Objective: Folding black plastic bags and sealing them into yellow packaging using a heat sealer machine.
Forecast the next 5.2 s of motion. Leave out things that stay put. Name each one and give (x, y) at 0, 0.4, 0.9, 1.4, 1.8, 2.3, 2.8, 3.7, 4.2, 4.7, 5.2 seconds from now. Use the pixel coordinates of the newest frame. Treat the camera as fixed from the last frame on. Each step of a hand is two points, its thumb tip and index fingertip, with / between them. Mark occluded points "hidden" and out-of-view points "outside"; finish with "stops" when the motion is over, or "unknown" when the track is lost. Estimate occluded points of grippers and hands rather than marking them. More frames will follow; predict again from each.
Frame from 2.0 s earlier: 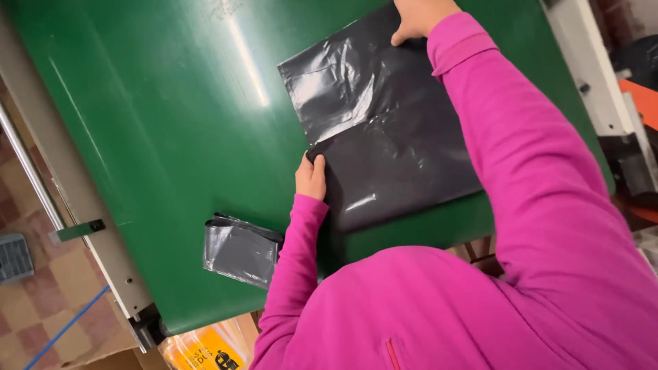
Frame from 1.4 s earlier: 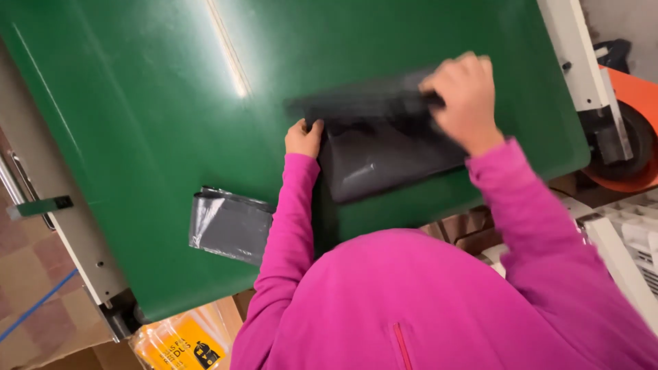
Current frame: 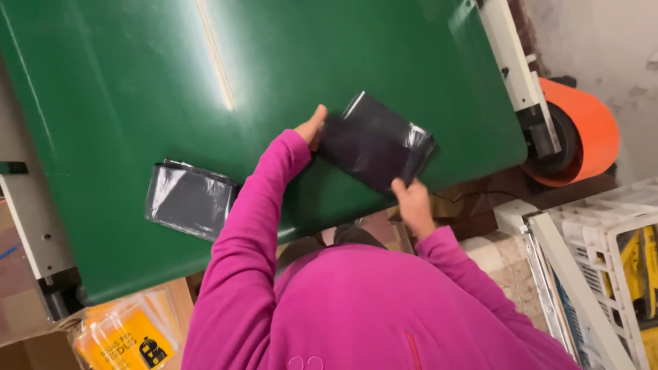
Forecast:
black plastic bag bundle: (376, 142) (385, 143) (325, 150) (362, 125) (349, 126) (355, 190) (354, 196) (313, 211) (302, 201) (296, 158) hidden
yellow printed packaging pouch: (128, 337) (128, 337) (128, 337) (126, 352) (133, 346) (210, 144) (259, 125) (262, 125) (266, 119) (268, 122) (308, 129)
left hand: (336, 113)/(351, 141) (361, 111)/(349, 104) (249, 268)/(248, 263) (168, 331)/(155, 334) (135, 344)/(138, 340) (263, 162)/(258, 159) (302, 158)/(295, 152) (291, 171)/(290, 165) (252, 179)/(248, 175) (246, 158)/(237, 156) (167, 196)/(127, 185)
right hand: (396, 181)/(394, 176) (418, 160)/(438, 145) (331, 145)/(342, 133) (376, 131)/(384, 123) (363, 128)/(373, 123) (372, 185)/(368, 172) (371, 198)/(376, 194) (324, 201)/(332, 187) (314, 152)/(319, 155) (326, 125)/(330, 134) (346, 162)/(354, 159)

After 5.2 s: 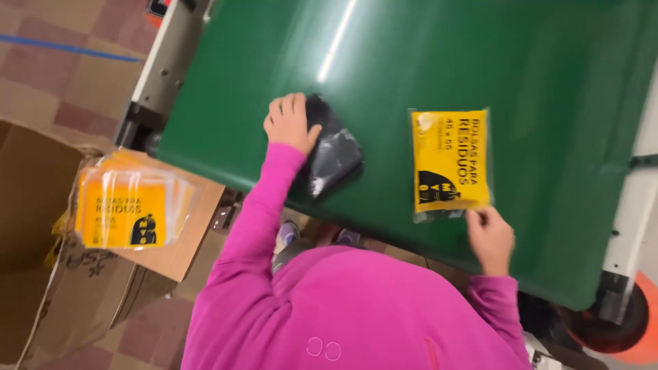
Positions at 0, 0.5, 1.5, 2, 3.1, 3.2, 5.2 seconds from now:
black plastic bag bundle: (329, 149) (339, 153) (348, 188) (370, 194) (319, 187) (320, 190) hidden
yellow printed packaging pouch: (125, 213) (125, 213) (120, 151) (303, 99) (305, 105) (311, 113) (409, 137)
left hand: (320, 128)/(304, 96) (236, 167)/(230, 162) (177, 157)/(180, 156) (328, 145)/(325, 144) (283, 149)/(276, 142) (283, 153)/(278, 150) (415, 192)/(416, 150)
right hand: (471, 211)/(476, 213) (342, 147)/(351, 139) (361, 183)/(364, 174) (389, 197)/(388, 186) (348, 141)/(350, 147) (353, 151)/(354, 158) unknown

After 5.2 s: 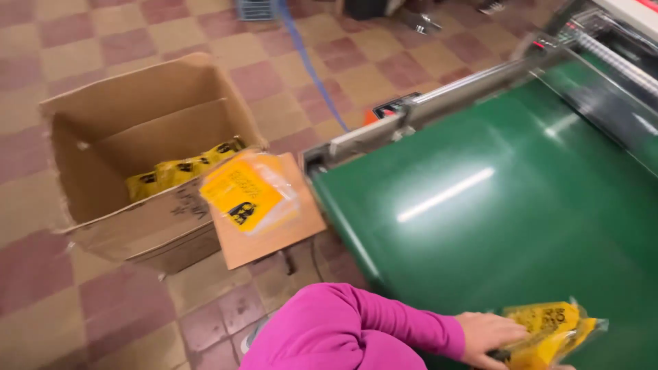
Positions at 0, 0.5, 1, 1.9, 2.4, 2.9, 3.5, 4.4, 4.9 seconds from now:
yellow printed packaging pouch: (535, 320) outside outside outside outside outside outside outside outside
left hand: outside/(525, 336) (352, 360)/(375, 358) outside outside outside outside outside outside outside

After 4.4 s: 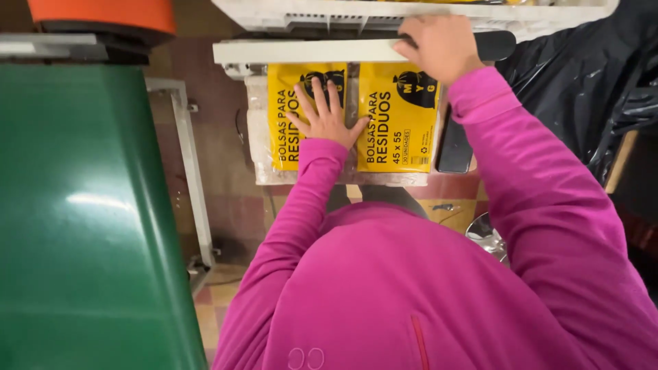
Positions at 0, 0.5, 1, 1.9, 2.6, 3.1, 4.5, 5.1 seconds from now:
white heat sealer lever with black grip: (365, 49) (347, 54) (356, 55) (330, 51) (339, 60) (340, 58) (340, 58) (362, 74)
left hand: (367, 119)/(328, 81) (365, 116)/(329, 81) (336, 109)/(296, 88) (326, 124)/(279, 101) (333, 123)/(288, 102) (334, 121)/(289, 101) (333, 119)/(288, 99) (305, 121)/(259, 115)
right hand: (395, 46)/(409, 37) (393, 53)/(402, 38) (399, 54)/(407, 41) (405, 55)/(405, 41) (390, 63)/(399, 48) (391, 60)/(400, 46) (392, 59)/(401, 47) (414, 128)/(426, 108)

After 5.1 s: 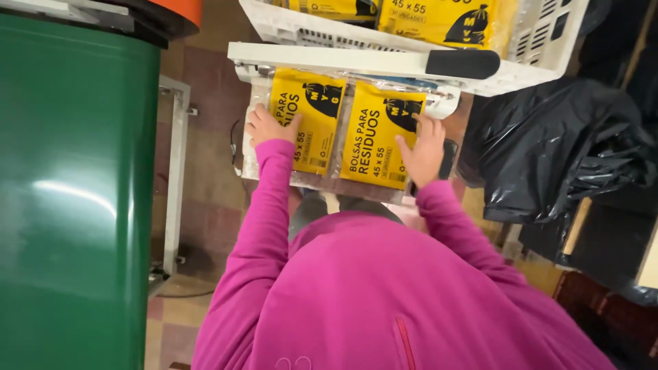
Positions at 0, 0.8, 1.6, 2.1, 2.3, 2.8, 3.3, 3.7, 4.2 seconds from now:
yellow printed packaging pouch: (382, 136) (335, 151) outside hidden hidden hidden hidden hidden hidden
yellow printed packaging pouch: (306, 121) (300, 131) (364, 31) hidden hidden hidden hidden hidden hidden
black plastic bag bundle: hidden (57, 365) (57, 365) (57, 365) outside outside (12, 329) (25, 320) (5, 360)
left hand: (302, 117)/(261, 103) (319, 157)/(301, 146) (271, 192)/(228, 165) (173, 334)/(129, 350) outside outside (22, 356)/(27, 356) outside (28, 369)/outside
right hand: (399, 136)/(411, 118) (353, 145)/(352, 140) outside (156, 13)/outside (162, 222)/(133, 205) (122, 313)/(102, 325) (13, 287)/(31, 280) outside outside

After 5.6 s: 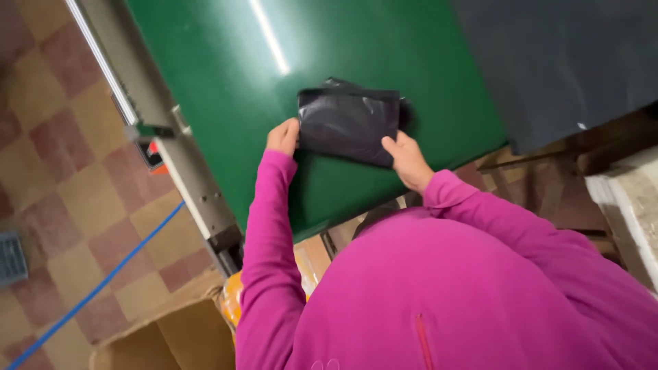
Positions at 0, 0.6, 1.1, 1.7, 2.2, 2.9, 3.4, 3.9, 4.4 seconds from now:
black plastic bag bundle: (565, 62) (570, 18) outside outside outside (550, 10) (580, 13) (584, 19) (487, 61)
left hand: (296, 119)/(303, 125) (483, 148)/(519, 104) (493, 32)/(488, 30) (427, 28)/(417, 35) (417, 29)/(407, 35) (512, 56)/(499, 14) (543, 81)/(525, 83) (534, 10)/(508, 1) (422, 185)/(415, 184)
right hand: (381, 140)/(373, 127) (522, 155)/(511, 142) outside outside outside (512, 24)/outside (541, 107)/(534, 82) (618, 38)/(637, 17) (519, 53)/(521, 44)

